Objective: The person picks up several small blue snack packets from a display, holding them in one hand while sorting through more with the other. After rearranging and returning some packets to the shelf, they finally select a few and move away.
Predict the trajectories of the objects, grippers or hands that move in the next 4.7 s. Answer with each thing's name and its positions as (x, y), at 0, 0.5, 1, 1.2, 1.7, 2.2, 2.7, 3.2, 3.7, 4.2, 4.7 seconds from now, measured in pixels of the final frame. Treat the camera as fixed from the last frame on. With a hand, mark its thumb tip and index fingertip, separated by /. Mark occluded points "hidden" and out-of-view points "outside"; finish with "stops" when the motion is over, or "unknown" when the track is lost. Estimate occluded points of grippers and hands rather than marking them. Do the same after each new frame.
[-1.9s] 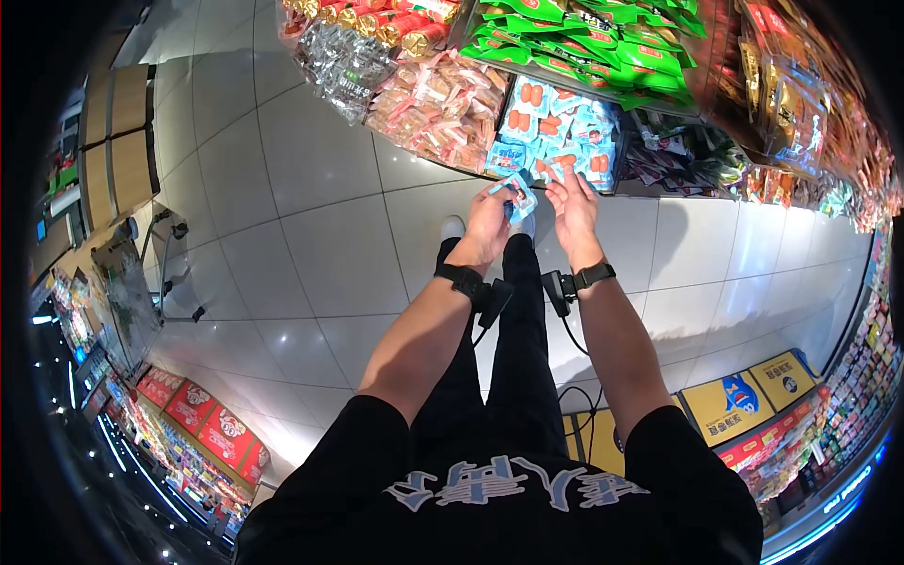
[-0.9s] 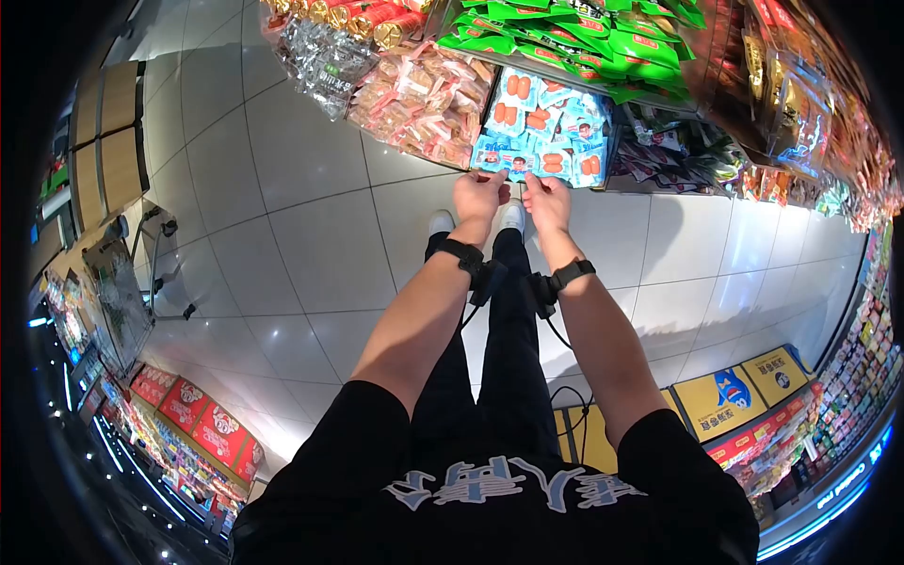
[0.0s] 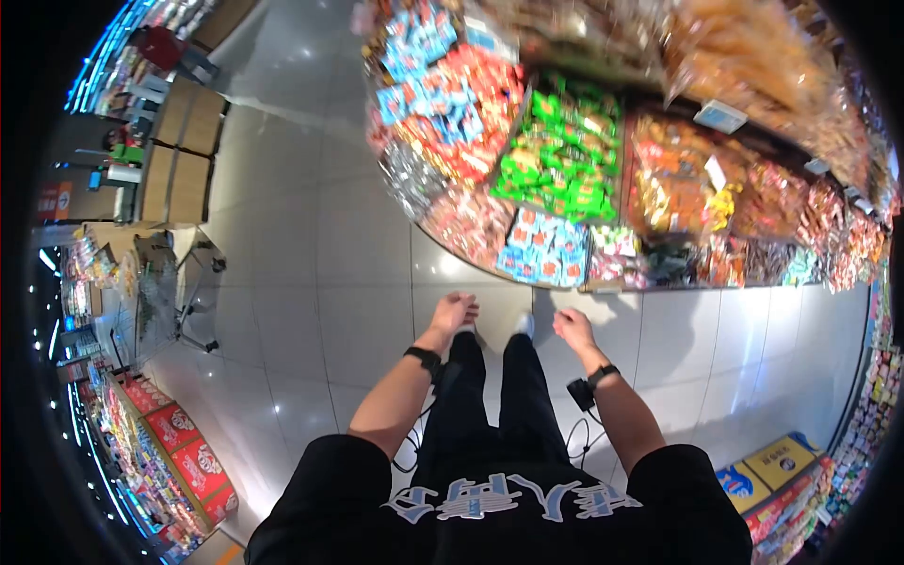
bunch of blue snack packets: (428, 102) (428, 102) (428, 102) (428, 102) (434, 110) (432, 102) (445, 98) (414, 77) (407, 85) (390, 109) (377, 110)
left hand: (472, 295)/(475, 301) (408, 242)/(415, 243) (378, 123)/(379, 125) (393, 108)/(384, 107) (407, 104)/(402, 106) (410, 69)/(423, 73) (411, 80)/(418, 79) (395, 35)/(420, 51) (387, 74)/(403, 74) (369, 91)/(393, 83) (357, 92)/(373, 92)
right hand: (555, 314)/(554, 318) (557, 264)/(555, 270) (407, 108)/(419, 73) (416, 106)/(417, 69) (438, 99)/(437, 81) (431, 87)/(417, 68) (457, 62)/(470, 49) (394, 57)/(407, 46) (371, 86)/(390, 59) (406, 93)/(420, 78) (436, 119)/(442, 90)

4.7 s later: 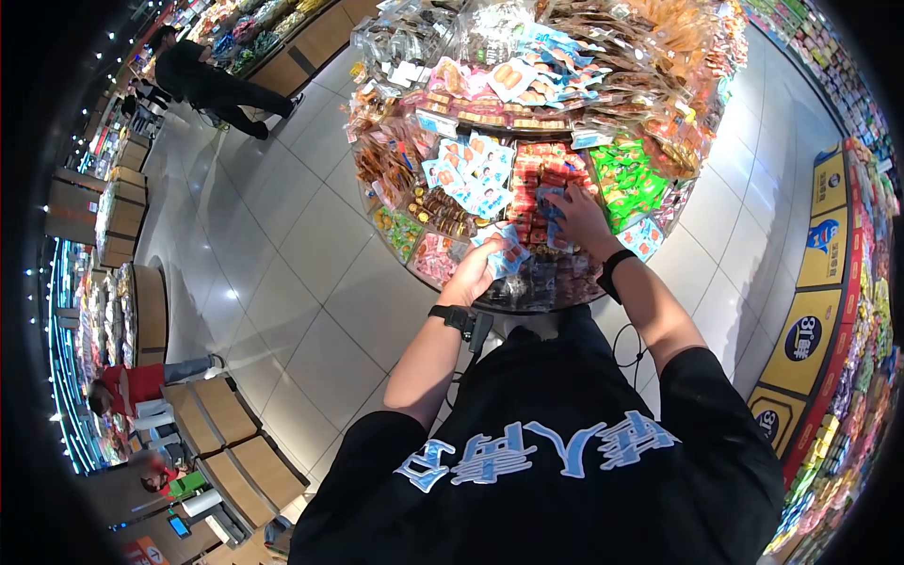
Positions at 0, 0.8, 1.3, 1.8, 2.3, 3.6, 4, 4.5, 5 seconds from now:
bunch of blue snack packets: (501, 250) (496, 254) (545, 243) (655, 286) (720, 301) (674, 304) (668, 274) (643, 279) (628, 305)
left hand: (505, 243)/(510, 235) (504, 247)/(504, 243) (537, 225)/(543, 221) (654, 274)/(654, 262) (722, 288)/(718, 278) (677, 297)/(665, 292) (676, 263)/(668, 261) (648, 272)/(641, 270) (630, 296)/(628, 295)
right hand: (560, 219)/(549, 196) (560, 203)/(560, 181) (567, 257)/(564, 228) (670, 297)/(672, 272) (738, 305)/(731, 306) (643, 204)/(640, 208) (675, 264)/(665, 258) (640, 235)/(645, 239) (613, 224)/(611, 236)

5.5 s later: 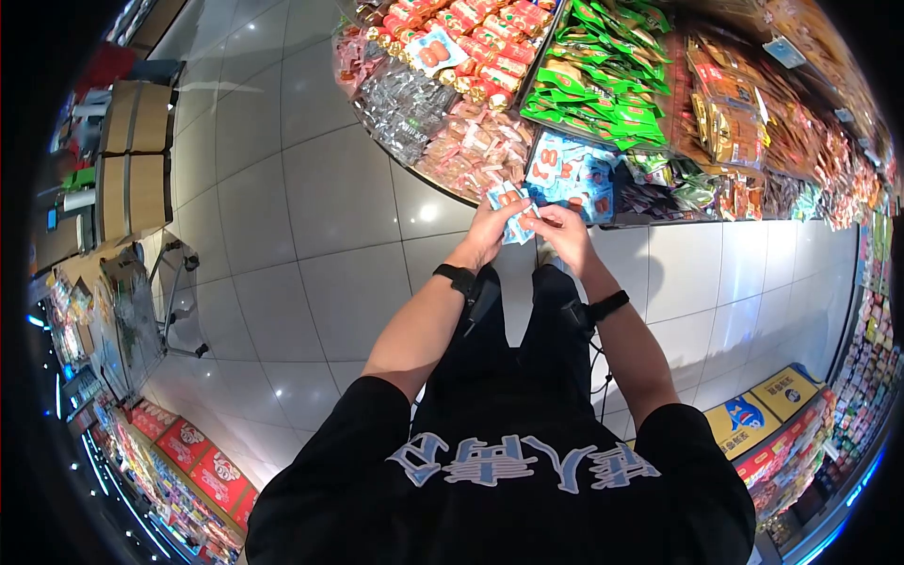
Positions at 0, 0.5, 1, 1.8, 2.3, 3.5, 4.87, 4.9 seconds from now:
bunch of blue snack packets: (513, 212) (478, 218) (504, 220) (519, 229) (571, 240) (577, 228) (568, 225) (568, 225)
left hand: (525, 203)/(520, 199) (491, 207)/(489, 201) (520, 217)/(512, 209) (536, 225)/(529, 205) (574, 217)/(570, 222) (575, 210)/(575, 216) (566, 215)/(565, 214) (569, 216)/(566, 214)
right hand: (530, 223)/(527, 218) (562, 143)/(570, 147) (527, 193)/(532, 178) (613, 148)/(612, 145) (571, 252)/(579, 243) (583, 226)/(591, 213) (589, 215)/(594, 209) (582, 222)/(588, 217)

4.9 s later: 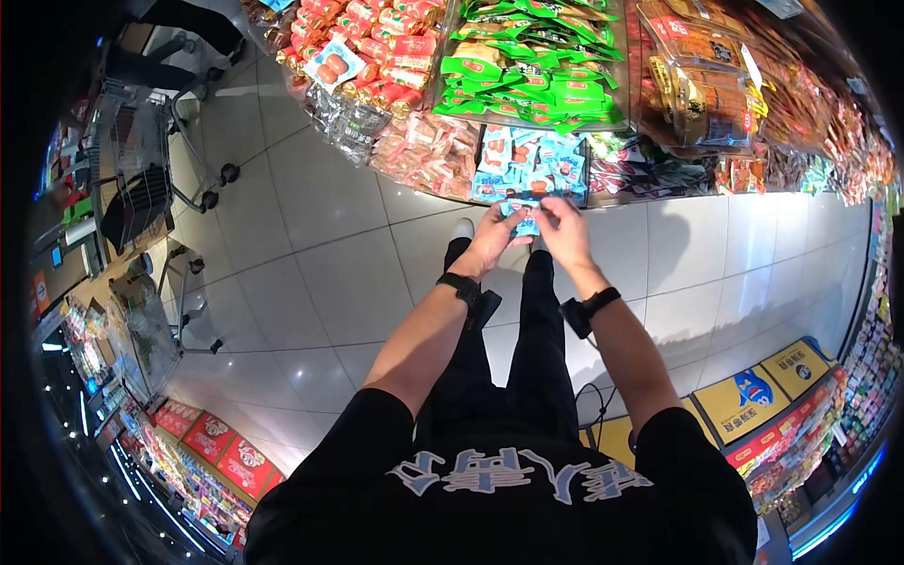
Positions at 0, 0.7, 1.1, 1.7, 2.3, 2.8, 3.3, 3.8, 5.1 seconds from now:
bunch of blue snack packets: (523, 218) (509, 213) (508, 203) (509, 202) hidden hidden hidden hidden hidden
left hand: (522, 208)/(522, 204) (507, 210)/(510, 205) (508, 205)/(511, 199) (505, 202)/(510, 196) (507, 193)/(519, 196) (510, 194)/(509, 194) (496, 192)/(497, 188) (496, 203)/(495, 193) (218, 254)/(230, 243)
right hand: (537, 213)/(546, 206) (539, 207)/(538, 190) (536, 205)/(534, 177) (534, 226)/(535, 215) (541, 199)/(539, 184) (527, 211)/(530, 183) (516, 212)/(517, 184) (526, 229)/(526, 202) (314, 104)/(325, 69)

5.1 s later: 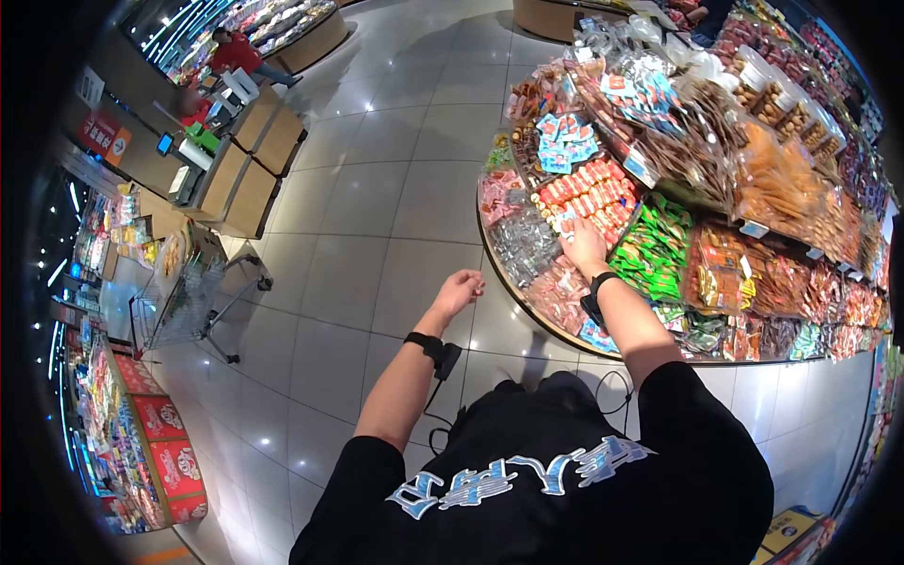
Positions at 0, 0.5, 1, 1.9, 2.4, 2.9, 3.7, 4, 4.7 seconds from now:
small blue snack packet: (568, 226) (574, 216) (548, 167) hidden hidden hidden hidden hidden hidden
bunch of blue snack packets: (566, 141) (566, 141) (566, 141) (549, 135) (547, 137) (541, 134) (545, 162) (558, 219) (535, 245)
left hand: (479, 276)/(483, 277) (544, 206)/(547, 217) (542, 154)/(547, 163) (542, 128)/(539, 133) (539, 127)/(532, 130) (538, 123)/(525, 124) (545, 132)/(558, 154) (562, 198)/(569, 204) (540, 238)/(551, 243)
right hand: (564, 238)/(575, 225) (572, 220)/(589, 202) (554, 145)/(565, 141) (544, 122)/(561, 113) (552, 123)/(570, 114) (548, 121)/(555, 107) (529, 156)/(554, 154) (546, 212)/(571, 221) (550, 256)/(541, 263)

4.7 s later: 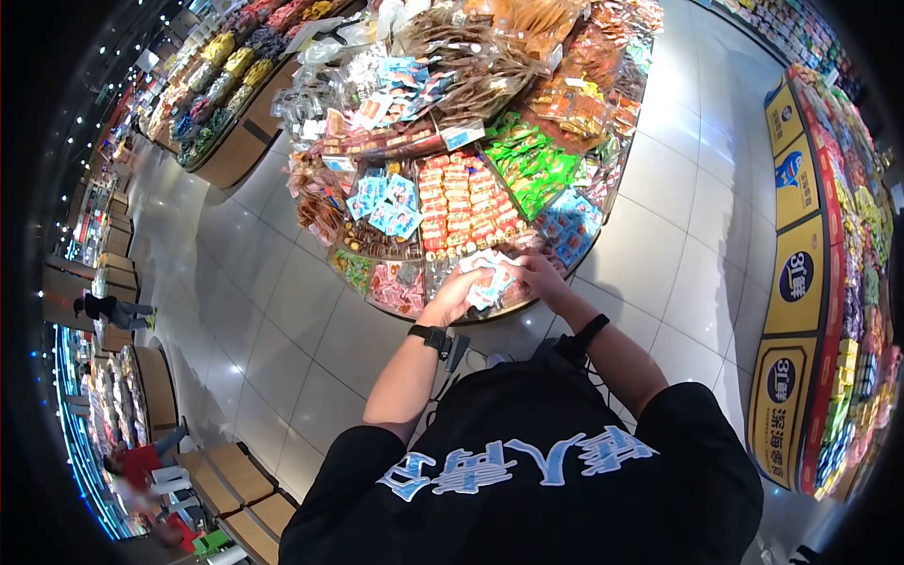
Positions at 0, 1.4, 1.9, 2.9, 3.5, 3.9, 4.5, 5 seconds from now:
bunch of blue snack packets: (487, 278) (601, 235) (592, 246) (593, 220) (576, 235) (583, 241) stops
left hand: (489, 271)/(494, 262) (597, 239)/(593, 241) (588, 250)/(583, 250) (590, 219)/(586, 221) (577, 239)/(571, 237) (587, 247)/(585, 247) (585, 251)/(579, 248) (576, 246)/(576, 248)
right hand: (510, 268)/(511, 280) (598, 205)/(598, 206) (583, 203)/(583, 204) (598, 219)/(597, 223) (570, 212)/(572, 218) (577, 231)/(575, 237) (567, 188)/(565, 190) (590, 257)/(587, 251)

